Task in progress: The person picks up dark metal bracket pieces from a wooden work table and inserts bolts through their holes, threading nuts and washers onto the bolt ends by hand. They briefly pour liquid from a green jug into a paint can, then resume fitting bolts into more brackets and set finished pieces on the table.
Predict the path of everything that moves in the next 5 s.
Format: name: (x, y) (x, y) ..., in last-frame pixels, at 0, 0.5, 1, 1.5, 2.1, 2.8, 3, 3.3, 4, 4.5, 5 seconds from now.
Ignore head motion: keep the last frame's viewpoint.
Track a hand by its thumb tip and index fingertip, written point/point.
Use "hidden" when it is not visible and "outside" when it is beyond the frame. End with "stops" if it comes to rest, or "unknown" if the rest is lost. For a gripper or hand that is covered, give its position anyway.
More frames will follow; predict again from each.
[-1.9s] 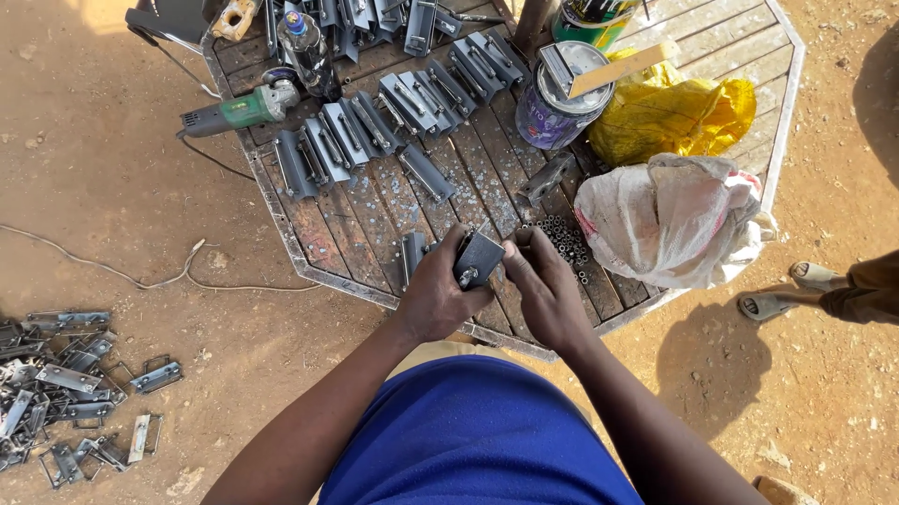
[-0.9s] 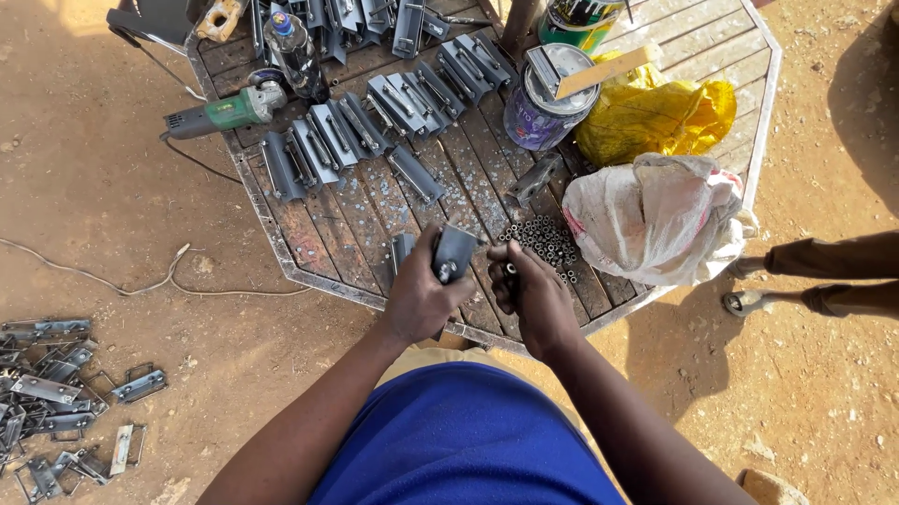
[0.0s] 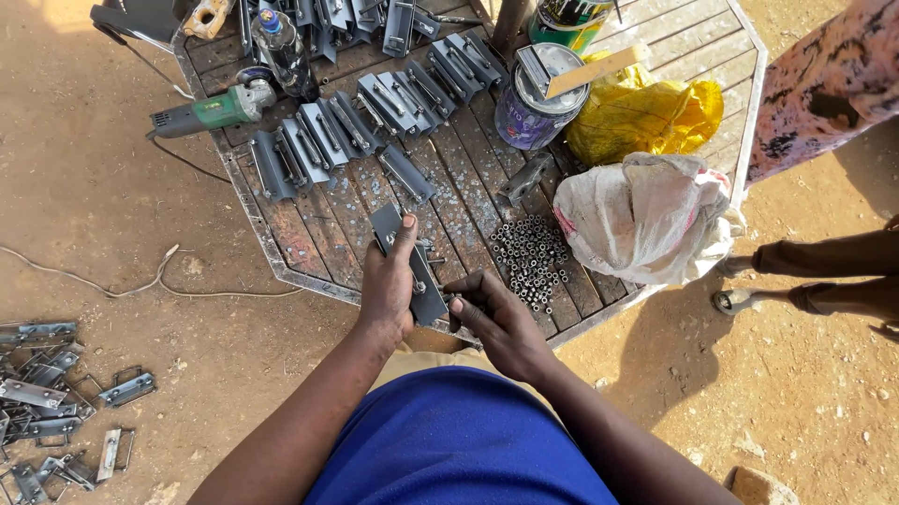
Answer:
dark metal bracket with bolts: (412, 267) (412, 256) (412, 254) (416, 249) (415, 244) (423, 243) (418, 246) (425, 244) (421, 246) (414, 237) (417, 234)
left hand: (407, 208)/(404, 241) (421, 202)/(410, 223) (416, 198)/(407, 223) (422, 193)/(412, 213) (420, 189)/(416, 222) (432, 189)/(417, 210) (424, 187)/(411, 212) (433, 189)/(418, 206) (425, 187)/(417, 204) (414, 173)/(403, 183) (417, 170)/(411, 185)
right hand: (455, 305)/(444, 293) (444, 302)/(452, 305) (452, 277)/(457, 303) (447, 283)/(453, 286) (456, 283)/(452, 276) (452, 255)/(477, 302) (456, 283)/(454, 276) (462, 261)/(472, 307) (456, 276)/(460, 282) (455, 258)/(465, 304) (458, 268)/(452, 260)

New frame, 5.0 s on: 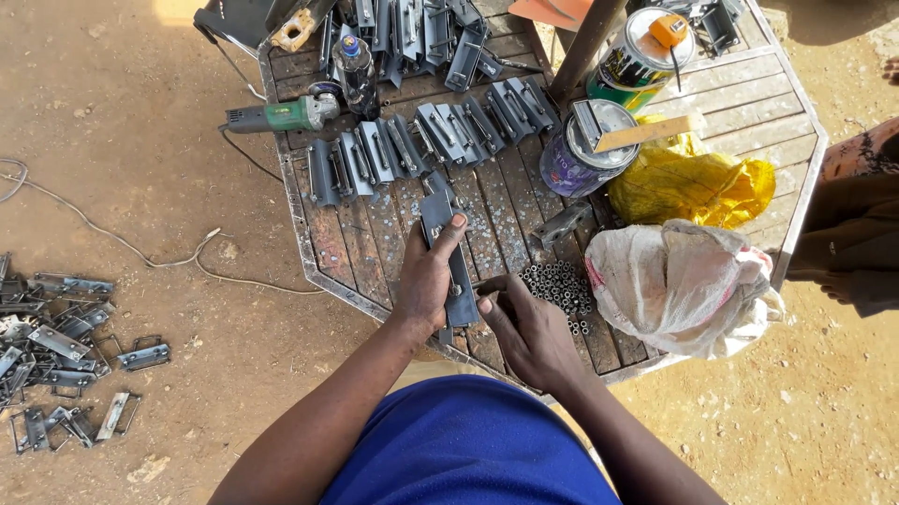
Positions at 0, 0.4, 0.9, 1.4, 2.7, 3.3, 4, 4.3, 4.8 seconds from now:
dark metal bracket with bolts: (451, 262) (456, 263) (453, 278) (458, 300) (462, 330) (461, 319) (451, 296) (447, 286) (428, 268)
small steel nut: hidden hidden hidden (512, 272) (509, 301) (508, 290) (503, 267) (493, 266) (474, 253)
left hand: (463, 203)/(453, 215) (466, 211)/(457, 220) (451, 226)/(471, 238) (482, 281)/(473, 269) (492, 290)/(495, 299) (492, 279)/(500, 287) (485, 252)/(490, 267) (482, 248)/(475, 254) (462, 245)/(454, 247)
right hand: (485, 303)/(480, 294) (487, 302)/(486, 308) (523, 309)/(513, 287) (523, 268)/(512, 261) (508, 313)/(508, 298) (508, 300)/(512, 283) (502, 277)/(505, 262) (497, 245)/(510, 292) (488, 233)/(480, 282)

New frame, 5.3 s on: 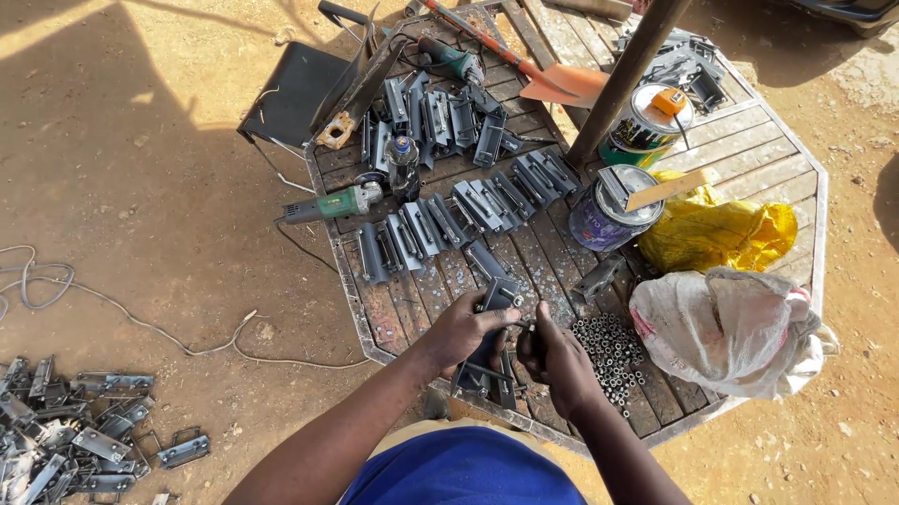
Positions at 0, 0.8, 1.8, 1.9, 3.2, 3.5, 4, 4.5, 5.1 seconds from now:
dark metal bracket with bolts: (487, 339) (483, 343) (528, 325) (524, 319) (512, 329) (509, 326) (514, 327) (508, 319) (507, 313)
small steel nut: (531, 324) (524, 319) (567, 311) (560, 290) hidden hidden hidden hidden hidden
small steel nut: hidden hidden hidden hidden (559, 345) (558, 339) (570, 328) (558, 320) (553, 324)
left hand: (516, 316)/(513, 320) (518, 315)/(511, 325) (561, 300)/(552, 304) (550, 283)/(544, 291) (531, 296)/(532, 300) (531, 296)/(531, 300) (533, 295)/(533, 297) (523, 285)/(522, 289) (522, 284)/(516, 285)
right hand: (541, 307)/(529, 354) (522, 326)/(522, 334) (576, 294)/(567, 330) (577, 308)/(574, 317) (562, 349)/(553, 336) (557, 348)/(553, 328) (570, 331)/(566, 314) (560, 325)/(553, 313) (552, 328)/(547, 326)

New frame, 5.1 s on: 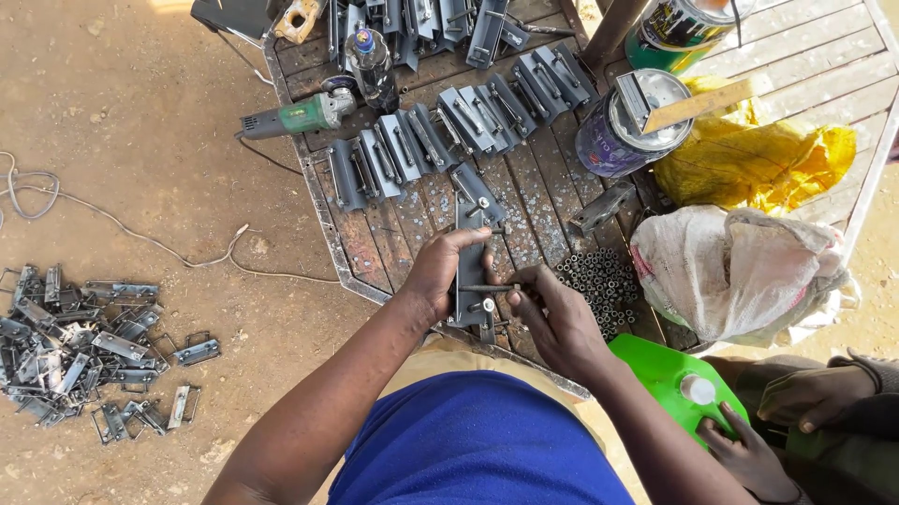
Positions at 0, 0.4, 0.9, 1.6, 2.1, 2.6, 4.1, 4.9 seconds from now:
dark metal bracket with bolts: (472, 267) (476, 265) (479, 264) (476, 269) (471, 275) (414, 276) hidden hidden
green plastic jug: (677, 389) (677, 389) (677, 389) (677, 389) (677, 389) (663, 396) (676, 286) (764, 195)
white jug cap: (698, 389) (698, 389) (698, 389) (698, 389) (698, 389) (696, 403) (757, 272) (841, 171)
left hand: (491, 234)/(485, 234) (497, 234)/(493, 232) (500, 236)/(496, 230) (498, 241)/(496, 241) (490, 252)/(487, 249) (416, 272)/(395, 259) (599, 171)/(604, 140) (668, 147)/(669, 135)
right hand: (514, 294)/(512, 288) (515, 296)/(513, 283) (521, 277)/(513, 321) (517, 283)/(514, 324) (559, 298)/(534, 314) (702, 435)/(721, 438) (728, 319)/(721, 353) (804, 233)/(786, 261)

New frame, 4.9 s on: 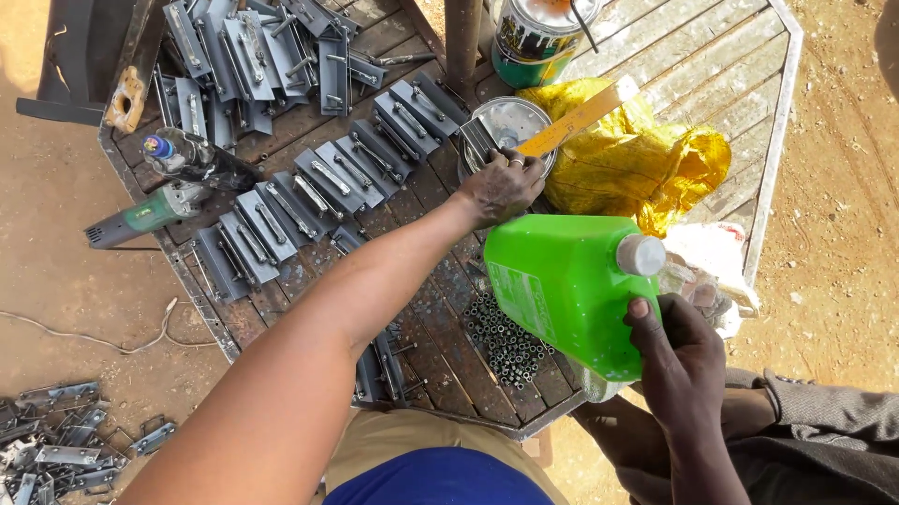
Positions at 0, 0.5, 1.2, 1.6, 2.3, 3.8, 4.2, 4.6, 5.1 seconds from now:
green plastic jug: (569, 290) (557, 275) (553, 269) (552, 249) (485, 269) (507, 260) (572, 188) (628, 124) (617, 106)
white jug cap: (641, 254) (622, 236) (616, 229) (611, 218) (507, 215) hidden (370, 264) (388, 269) (383, 273)
round paint can lid: (506, 133) (513, 135) (488, 89) (409, 201) (432, 227) stops
try square with yellow blade: (562, 129) (576, 119) (468, 157) (428, 171) stops
left hand: (532, 181)/(534, 166) (514, 168)/(520, 147) (465, 117)/(469, 92) (375, 210)/(376, 202) (409, 194)/(413, 173) (406, 208)/(400, 233) (424, 246)/(420, 261) (432, 255)/(437, 263) (425, 259)/(431, 274)
right hand: (637, 305)/(630, 332) (618, 284)/(616, 313) (615, 277)/(612, 306) (613, 279)/(610, 284) (540, 257)/(546, 265) (497, 215)/(516, 202) (526, 137)/(535, 121) (544, 109)/(537, 126) (518, 111)/(514, 125)

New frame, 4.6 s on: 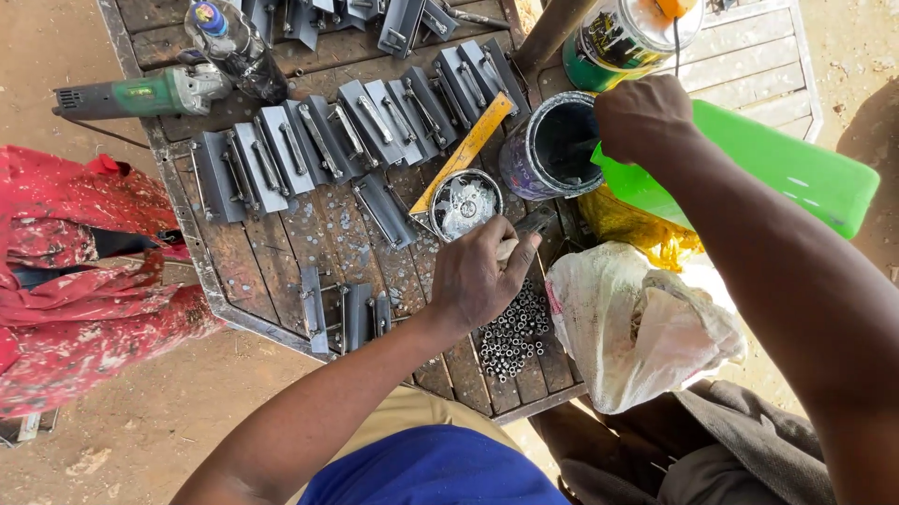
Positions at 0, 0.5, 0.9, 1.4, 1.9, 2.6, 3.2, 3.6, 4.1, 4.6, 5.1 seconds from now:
green plastic jug: (751, 168) (745, 148) (736, 135) (721, 127) (719, 123) (724, 121) (616, 222) (597, 208) (645, 232) (644, 223) (626, 206)
white jug cap: (506, 248) (498, 251) (490, 251) (478, 259) (478, 260) (486, 258) hidden hidden hidden hidden hidden
left hand: (536, 243)/(515, 250) (524, 245)/(505, 259) (513, 244)/(499, 253) (497, 249)/(488, 262) (499, 248)/(487, 265) (502, 248)/(492, 266) (566, 178)/(557, 129) (587, 202)/(600, 191) (583, 248)/(594, 233) (588, 237)/(600, 222) (584, 214)/(614, 196)
right hand: (640, 124)/(630, 139) (606, 117)/(603, 130) (581, 128)/(582, 135) (559, 131)/(559, 125) (553, 137)/(548, 116) (556, 130)/(556, 123) (571, 149)/(589, 137) (577, 228)/(596, 211) (218, 457)/(303, 405) (259, 376)/(317, 360) (598, 246)/(605, 212)

